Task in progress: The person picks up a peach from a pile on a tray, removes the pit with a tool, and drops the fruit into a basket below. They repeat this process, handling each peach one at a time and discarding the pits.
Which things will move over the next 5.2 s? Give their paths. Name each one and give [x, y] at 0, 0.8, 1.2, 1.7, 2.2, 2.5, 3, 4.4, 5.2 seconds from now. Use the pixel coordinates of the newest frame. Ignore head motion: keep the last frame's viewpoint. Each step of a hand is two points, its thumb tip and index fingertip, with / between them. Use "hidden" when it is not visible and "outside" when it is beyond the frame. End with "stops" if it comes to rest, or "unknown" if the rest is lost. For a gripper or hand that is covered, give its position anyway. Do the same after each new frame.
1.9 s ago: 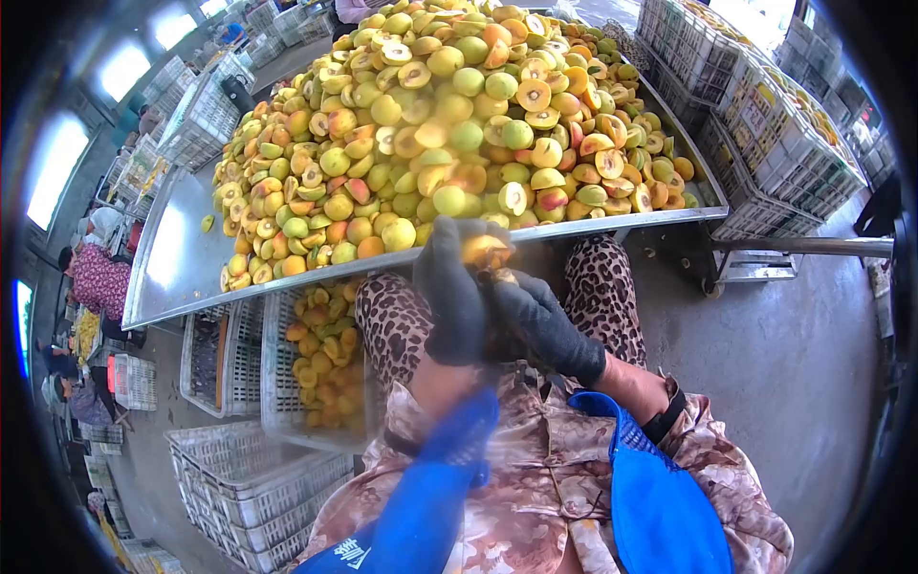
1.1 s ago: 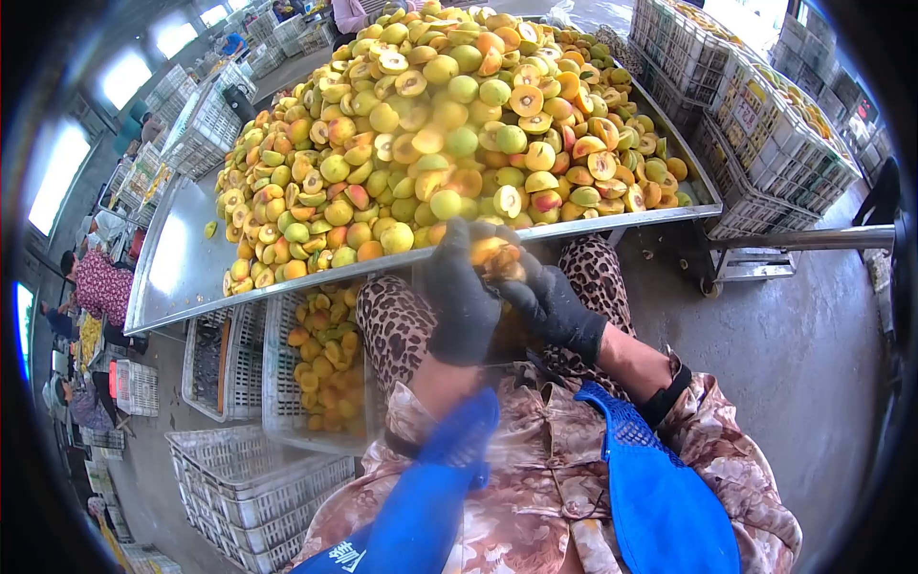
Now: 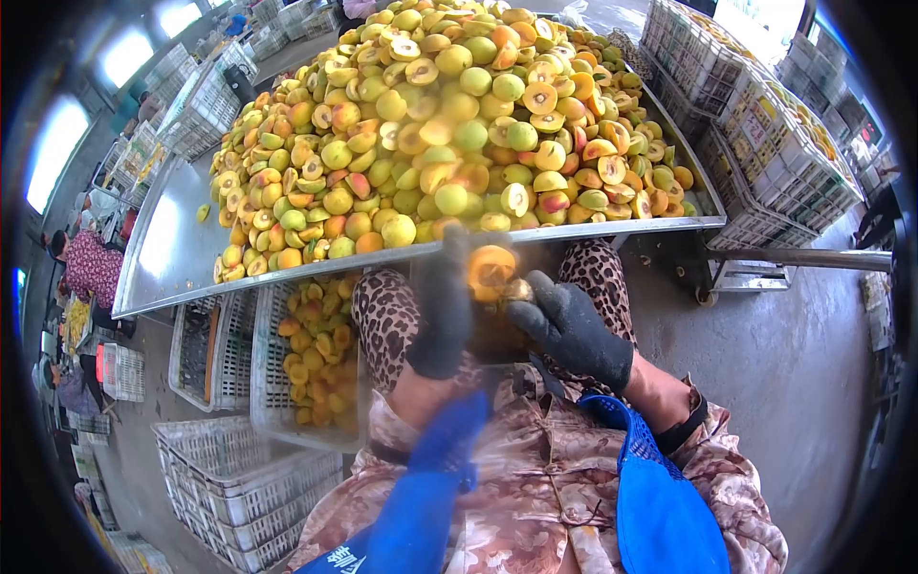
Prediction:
metal pitting tool: [516, 290] hidden hidden [504, 259] [509, 256] [507, 251] [520, 266] [480, 307] [489, 260]
orange peach half: [491, 271] [514, 291] [507, 298] [494, 238] [507, 224] [507, 225] [521, 238] hidden hidden
left hand: [451, 226]/[493, 243] [507, 255]/[509, 271] [479, 223]/[508, 228] [455, 206]/[490, 191] [489, 190]/[509, 205] [479, 199]/[504, 205] [488, 198]/[515, 220] [418, 184]/[407, 169] [427, 220]/[458, 210]
right hand: [511, 311]/[518, 293] [528, 326]/[538, 317] [523, 329]/[532, 330] [493, 285]/[493, 265] [488, 313]/[483, 269] [497, 278]/[486, 257] [511, 280]/[502, 276] [472, 327]/[487, 320] [477, 272]/[475, 249]

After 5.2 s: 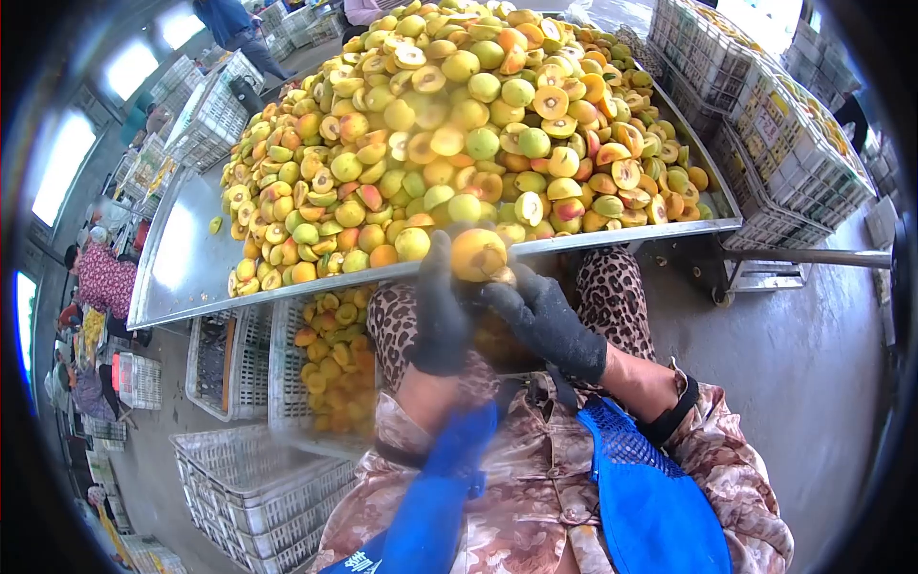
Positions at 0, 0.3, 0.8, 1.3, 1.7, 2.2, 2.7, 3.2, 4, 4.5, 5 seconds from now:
metal pitting tool: [503, 277] [514, 298] [515, 288] [517, 300] [518, 309] [524, 298] [506, 290] [536, 265] [529, 305] [528, 310] hidden
yellow-orange peach half: [478, 255] [494, 270] [499, 263] [517, 315] [365, 284] hidden hidden hidden hidden hidden hidden
yellow peach half: [413, 244] [413, 244] [413, 244] [413, 244] [413, 244] [406, 220] [488, 275] [512, 253] [503, 302] [502, 303] [516, 305]
left hand: [440, 239]/[471, 227] [461, 240]/[491, 242] [447, 239]/[491, 239] [486, 263]/[515, 293] [337, 258]/[352, 258] [391, 211]/[410, 215] [455, 249]/[496, 243] [474, 248]/[505, 224] [464, 265]/[489, 264] [464, 270]/[490, 273] [498, 273]/[506, 272]
right hand: [492, 290]/[489, 265] [502, 317]/[501, 302] [502, 310]/[495, 287] [515, 345]/[496, 360] [524, 329]/[507, 324] [518, 315]/[516, 319] [495, 307]/[493, 299] [532, 271]/[514, 287] [525, 327]/[529, 316] [523, 329]/[537, 322] [531, 325]/[520, 336]

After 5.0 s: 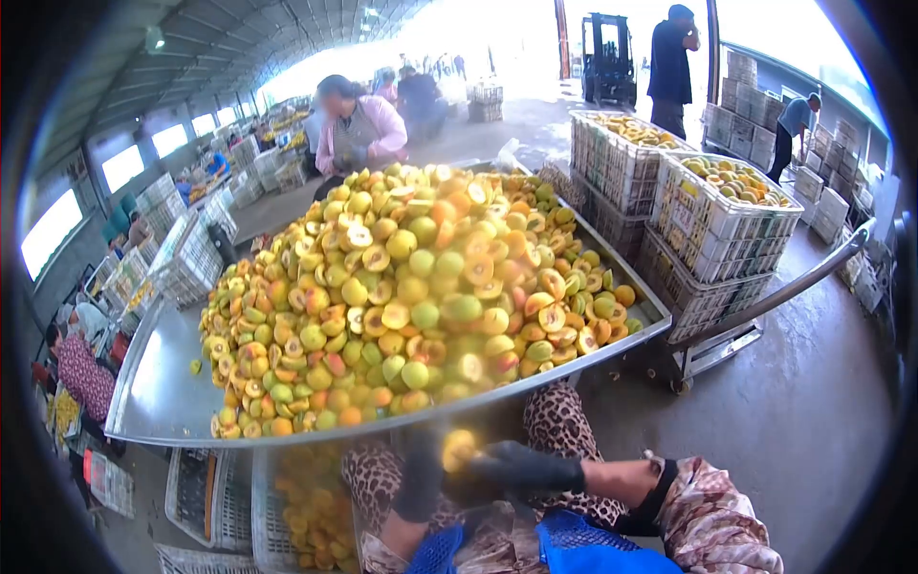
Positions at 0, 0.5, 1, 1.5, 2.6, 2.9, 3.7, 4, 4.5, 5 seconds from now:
metal pitting tool: hidden hidden hidden hidden [450, 434] [459, 431] [463, 435] [466, 420] [469, 398] [460, 429]
yellow peach half: [459, 449] [462, 416] [478, 433] [448, 471] hidden hidden hidden hidden hidden hidden
yellow-green peach half: [415, 375] [415, 375] [415, 375] [415, 375] [427, 413] [441, 419] [436, 423] [449, 429] [438, 416] [440, 418]
left hand: [440, 427]/[448, 425] [423, 384]/[458, 400] [427, 387]/[463, 413] [405, 438]/[440, 457] [408, 417]/[419, 389] [411, 412]/[440, 395] [404, 408]/[435, 408] [439, 409]/[457, 406] [407, 408]/[438, 395] [412, 405]/[439, 395]
right hand: [471, 464]/[468, 473] [453, 448]/[443, 435] [468, 460]/[453, 444] [451, 502]/[432, 506] [444, 448]/[448, 450] [452, 443]/[452, 440] [456, 453]/[452, 442] [456, 442]/[460, 420] [459, 423]/[456, 409] [450, 444]/[449, 422]

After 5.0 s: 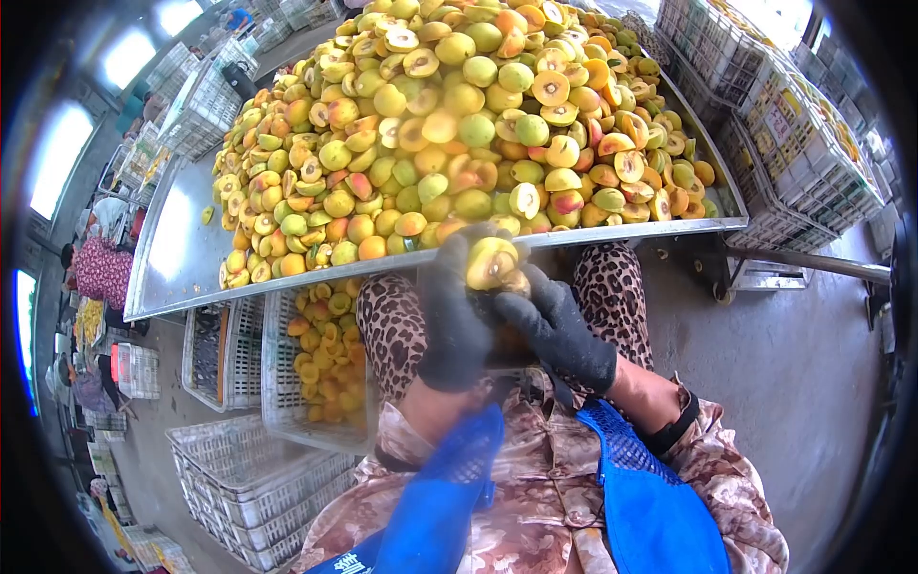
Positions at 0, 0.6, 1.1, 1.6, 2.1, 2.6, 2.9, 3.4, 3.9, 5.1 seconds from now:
metal pitting tool: [514, 281] [507, 315] [504, 311] [502, 308] [518, 230] [504, 263] [497, 278] [495, 302] [492, 330] [533, 246]
yellow-green peach half: [491, 263] [505, 293] [491, 343] hidden hidden hidden hidden hidden hidden hidden
red-blushed peach half: hidden hidden hidden [466, 176] [481, 219] [481, 250] [482, 252] [503, 254] [408, 270] hidden
left hand: [455, 241]/[493, 230] [472, 251]/[509, 275] [468, 280]/[489, 321] [462, 187]/[457, 172] [478, 228]/[487, 208] [449, 230]/[481, 221] [445, 229]/[487, 227] [468, 214]/[494, 238] [340, 235]/[400, 252] [488, 212]/[512, 198]
right hand: [499, 301]/[499, 269] [499, 332]/[485, 321] [486, 368]/[467, 358] [499, 327]/[511, 320] [497, 236]/[492, 247] [492, 281]/[495, 230] [482, 304]/[484, 260] [484, 294]/[460, 293] [493, 351]/[470, 329] [522, 266]/[517, 251]

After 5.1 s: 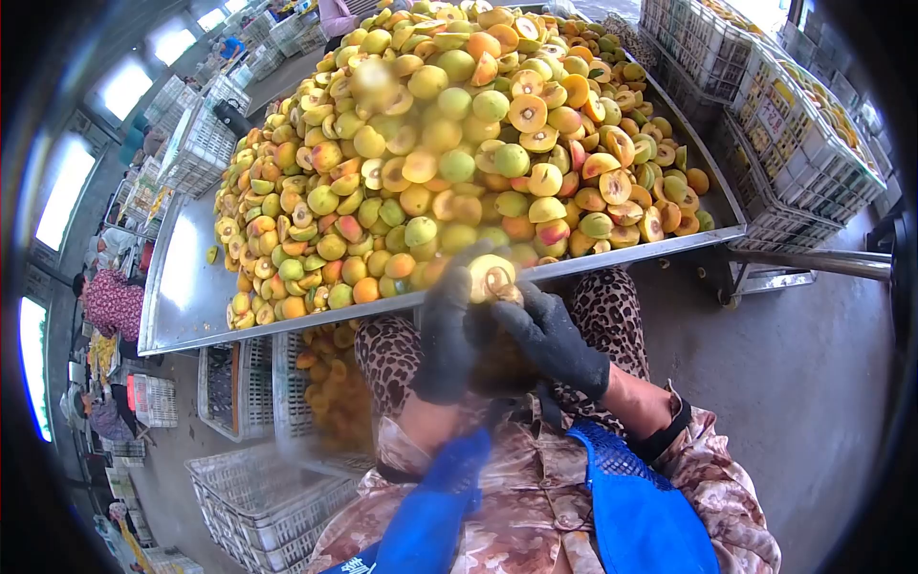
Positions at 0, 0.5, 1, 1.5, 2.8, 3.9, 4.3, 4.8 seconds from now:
metal pitting tool: [508, 293] [497, 312] [498, 314] [496, 312] [485, 357] [478, 310] [469, 314] hidden
pale green peach half: [491, 277] [477, 294] [479, 301] [482, 300] [339, 332] hidden hidden hidden
yellow peach half: hidden hidden hidden hidden hidden [425, 287] [452, 295] [501, 316]
left hand: [455, 269]/[483, 247] [441, 274]/[474, 271] [448, 276]/[487, 277] [442, 279]/[485, 279] [316, 312]/[325, 302] [403, 274]/[420, 260] [414, 271]/[447, 269] [461, 264]/[484, 268]
right hand: [497, 315]/[494, 297] [481, 328]/[482, 279] [484, 336]/[483, 291] [485, 333]/[480, 310] [484, 398]/[482, 384] [470, 326]/[459, 307] [460, 324]/[454, 304] [500, 364]/[479, 362]

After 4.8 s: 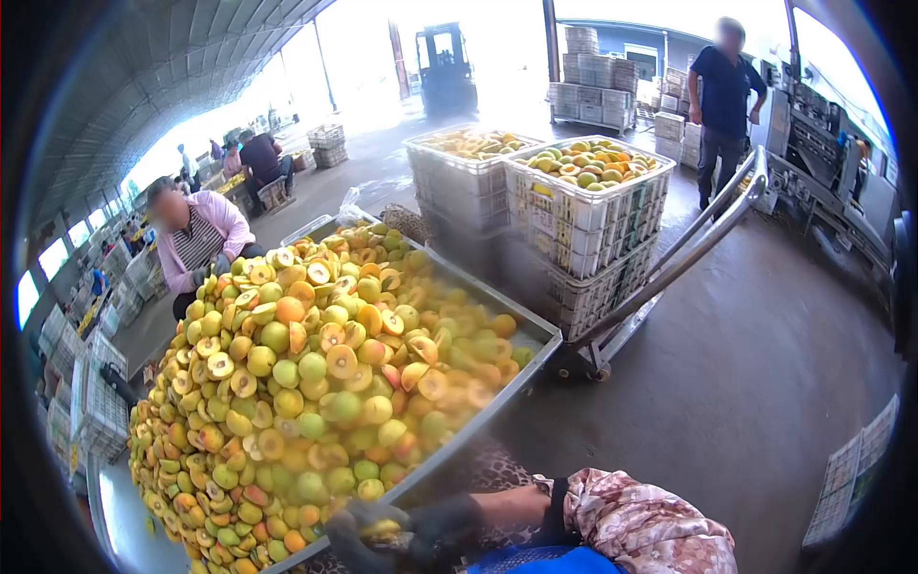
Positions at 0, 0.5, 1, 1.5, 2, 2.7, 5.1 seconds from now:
yellow peach half: [382, 531] [344, 522] hidden hidden hidden hidden hidden
left hand: [336, 511]/[354, 506] [335, 535]/[328, 521] [364, 520]/[341, 501] [407, 488]/[408, 475] [527, 452]/[543, 456] [414, 436]/[462, 455] unknown
right hand: [400, 560]/[388, 563] [362, 546]/[358, 535] [362, 521]/[358, 507] [375, 516]/[372, 497] [420, 517]/[391, 481] [493, 458]/[471, 412] unknown

